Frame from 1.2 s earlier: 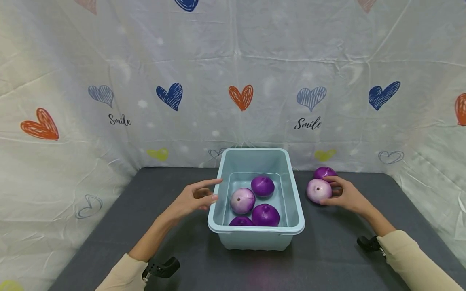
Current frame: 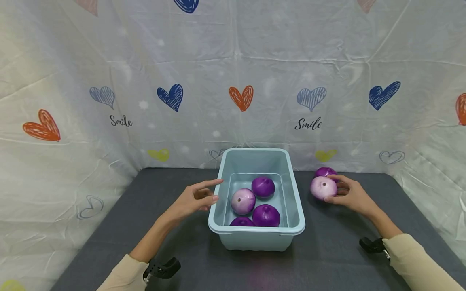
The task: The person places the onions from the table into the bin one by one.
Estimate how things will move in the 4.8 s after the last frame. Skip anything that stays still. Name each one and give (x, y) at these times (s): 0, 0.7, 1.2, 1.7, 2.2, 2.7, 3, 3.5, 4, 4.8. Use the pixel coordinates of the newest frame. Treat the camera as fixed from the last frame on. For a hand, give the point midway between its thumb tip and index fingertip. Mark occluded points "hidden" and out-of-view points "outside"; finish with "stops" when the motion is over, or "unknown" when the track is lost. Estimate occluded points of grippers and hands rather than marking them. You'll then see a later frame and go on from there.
large pale pink and purple onion: (323, 188) (331, 180) (328, 175) (321, 169) (310, 165) (294, 163) (287, 164) (281, 173) (273, 196) (273, 196)
right hand: (310, 187) (318, 179) (316, 173) (308, 168) (298, 164) (283, 162) (276, 162) (275, 162) (292, 165) (328, 170)

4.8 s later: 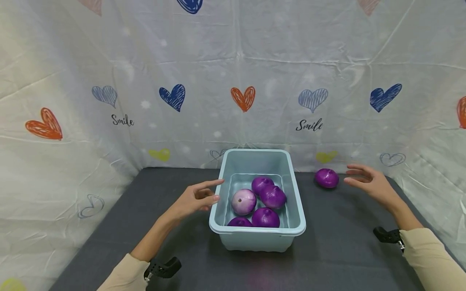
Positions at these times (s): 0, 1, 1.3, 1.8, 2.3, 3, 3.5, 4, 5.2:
small dark purple onion: (326, 179) (326, 179) (327, 178) (329, 178) (331, 175) (323, 167) (315, 157) (300, 150) (243, 178)
right hand: (329, 172) (313, 174) (311, 174) (312, 174) (314, 172) (308, 164) (299, 155) (286, 149) (277, 148)

